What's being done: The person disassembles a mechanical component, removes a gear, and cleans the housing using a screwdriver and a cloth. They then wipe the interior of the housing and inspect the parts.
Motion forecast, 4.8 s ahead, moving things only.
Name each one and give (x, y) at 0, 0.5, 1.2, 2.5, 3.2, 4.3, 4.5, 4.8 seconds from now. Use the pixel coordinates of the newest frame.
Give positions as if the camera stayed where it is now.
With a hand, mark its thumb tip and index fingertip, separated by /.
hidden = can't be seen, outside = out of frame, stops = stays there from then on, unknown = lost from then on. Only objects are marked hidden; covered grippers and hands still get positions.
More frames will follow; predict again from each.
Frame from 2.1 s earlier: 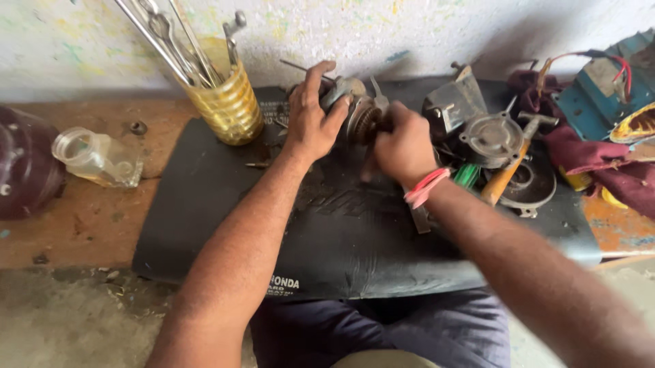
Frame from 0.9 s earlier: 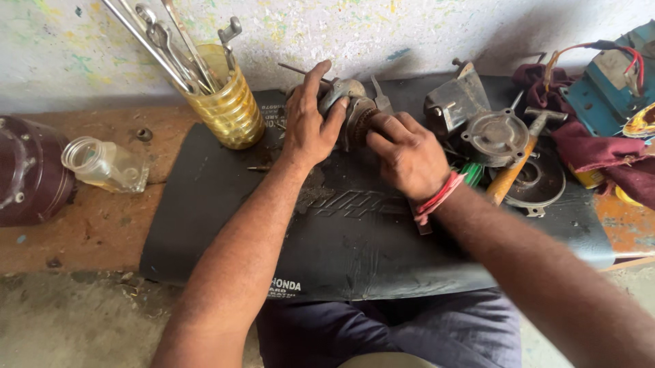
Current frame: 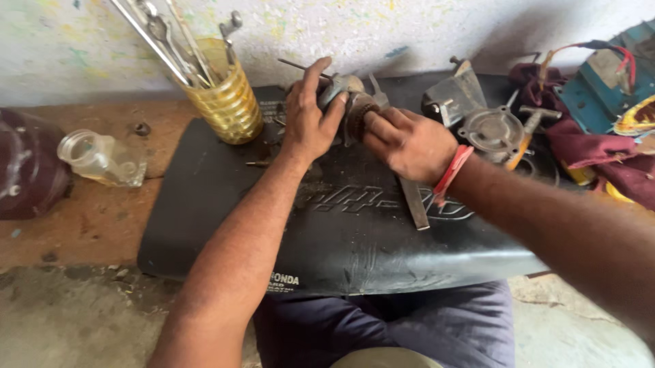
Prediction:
brown strip of abrasive cloth: (360, 121) hidden hidden (362, 140) hidden hidden (361, 149) hidden
right hand: (383, 150)/(368, 132) (371, 146)/(364, 128) (374, 150)/(367, 139) (373, 112)/(373, 112) (361, 144)/(362, 136) (360, 148)/(361, 142) (373, 119)/(377, 122) (362, 144)/(365, 137)

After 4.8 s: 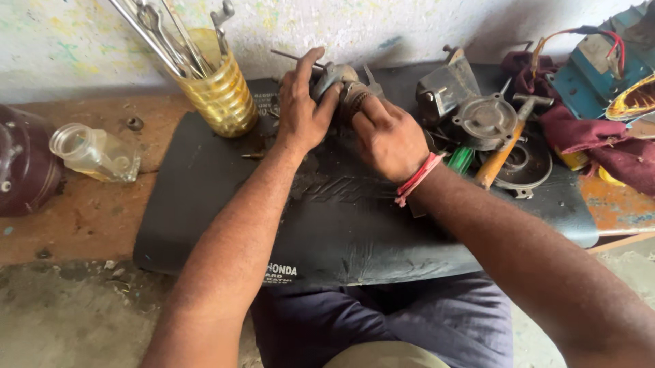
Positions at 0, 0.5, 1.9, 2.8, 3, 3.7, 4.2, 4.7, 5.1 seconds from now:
yellow-handled screwdriver: (256, 156) hidden (320, 100) (319, 105) (319, 104) (314, 108) (301, 106) (316, 115) (314, 116)
left hand: (335, 92)/(318, 52) (329, 101)/(291, 48) (345, 108)/(334, 95) (348, 107)/(335, 101) (351, 104)/(334, 98) (347, 110)/(337, 102) (330, 102)/(324, 99) (349, 115)/(341, 111) (345, 115)/(341, 110)
right hand: (360, 137)/(362, 130) (419, 92)/(427, 90) (346, 143)/(366, 92) stops

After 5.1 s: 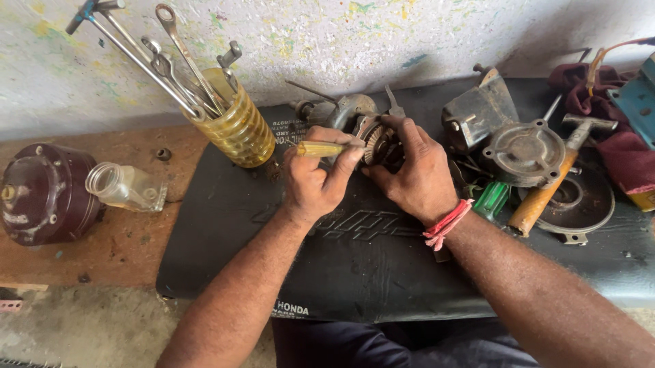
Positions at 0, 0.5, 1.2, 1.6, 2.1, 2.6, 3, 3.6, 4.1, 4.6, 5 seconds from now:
yellow-handled screwdriver: (322, 149) (337, 152) (328, 146) (325, 147) (319, 155) (329, 164) (329, 163) (329, 164) (321, 167) (335, 179) (328, 170)
left hand: (357, 147)/(353, 142) (367, 148)/(359, 144) (362, 144)/(353, 140) (360, 145)/(354, 144) (353, 151)/(345, 144) (362, 156)/(351, 147) (360, 152)/(356, 148) (362, 155)/(350, 148) (355, 158)/(346, 151) (366, 170)/(361, 159) (358, 162)/(356, 154)

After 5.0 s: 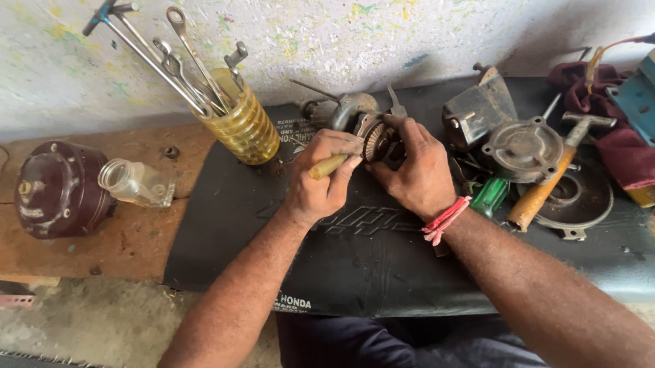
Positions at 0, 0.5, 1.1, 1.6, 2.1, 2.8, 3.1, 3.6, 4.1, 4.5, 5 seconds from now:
metal motor assembly with gear: (362, 121) (362, 121) (361, 120) (357, 116) (366, 135) (362, 127) (361, 127) (358, 126) (361, 126) stops
yellow-handled screwdriver: (330, 166) (332, 171) (335, 166) (339, 157) (451, 113) (434, 119) (436, 112) (431, 117) (458, 115) (443, 126) (441, 122)
left hand: (359, 157)/(357, 149) (363, 162)/(357, 151) (366, 158)/(357, 147) (371, 165)/(357, 154) (383, 176)/(361, 99) (380, 154)/(354, 86) (380, 153)/(357, 89) (377, 152)/(358, 90) (379, 150)/(356, 92) (376, 149)/(362, 94) (376, 147)/(362, 97)
right hand: (369, 166)/(386, 118) (372, 166)/(386, 119) (374, 164)/(388, 118) (386, 165)/(386, 122) (407, 126)/(405, 116) (392, 131)/(403, 121) (393, 128)/(403, 117) (391, 127)/(402, 120) (409, 122)/(424, 115) (398, 128)/(412, 124) (394, 129)/(408, 126)

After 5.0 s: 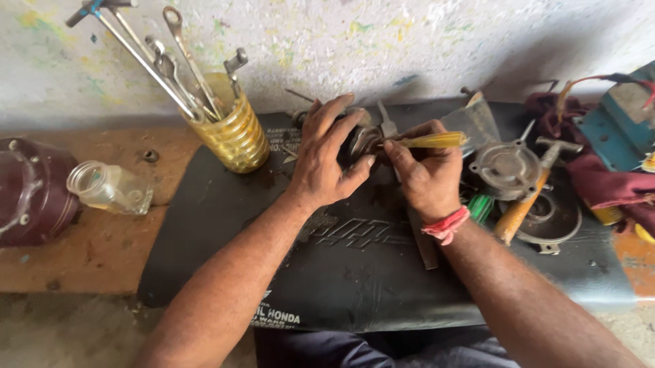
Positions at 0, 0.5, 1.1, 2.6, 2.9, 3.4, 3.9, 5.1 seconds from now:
metal motor assembly with gear: (360, 136) (361, 137) (362, 136) (357, 136) (359, 137) (359, 138) (354, 139) (292, 144)
yellow-handled screwdriver: (433, 140) (430, 141) (429, 141) (440, 148) (439, 137) (434, 138) (417, 136) (395, 242)
left hand: (369, 160)/(360, 111) (369, 160)/(361, 111) (368, 160)/(360, 112) (348, 133)/(319, 96) (349, 136)/(324, 94) (347, 134)/(321, 93) (347, 132)/(332, 128) (426, 151)/(432, 93)
right hand: (388, 144)/(401, 142) (387, 144)/(400, 140) (386, 145)/(396, 143) (400, 144)/(404, 140) (399, 140)/(403, 136) (398, 143)/(403, 140) (391, 145)/(396, 136) (382, 219)/(385, 206)

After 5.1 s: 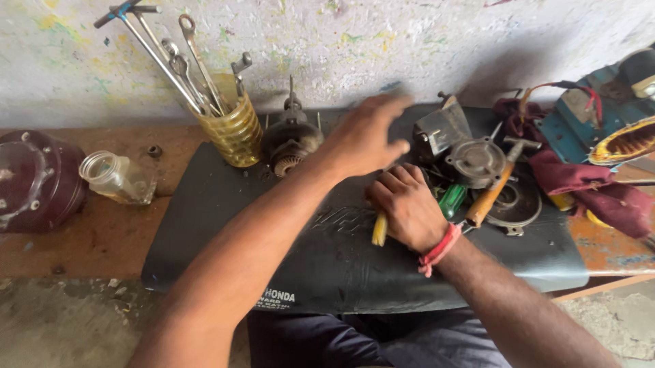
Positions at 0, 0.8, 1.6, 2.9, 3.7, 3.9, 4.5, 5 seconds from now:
yellow-handled screwdriver: (381, 227) (494, 193) (552, 191) (420, 174) (366, 165) (374, 169) (384, 167) (381, 158)
grey metal housing with round cup: (460, 145) (455, 137) (372, 177) (381, 162) (383, 158) (385, 161) (385, 149) (382, 145)
brown strip of abrasive cloth: hidden (527, 139) (513, 139) stops
left hand: (407, 147)/(411, 97) (436, 164)/(440, 94) (394, 167)/(364, 141) (366, 164)/(378, 133) (383, 176)/(373, 168) (390, 175)/(377, 168) (388, 187)/(388, 181) (395, 178)/(387, 174)
right hand: (369, 206)/(371, 196) (482, 163)/(487, 140) (519, 157)/(506, 155) (401, 188)/(395, 173) (401, 156)/(398, 146) (400, 156)/(398, 147) (397, 167)/(395, 147) (396, 167)/(394, 143)

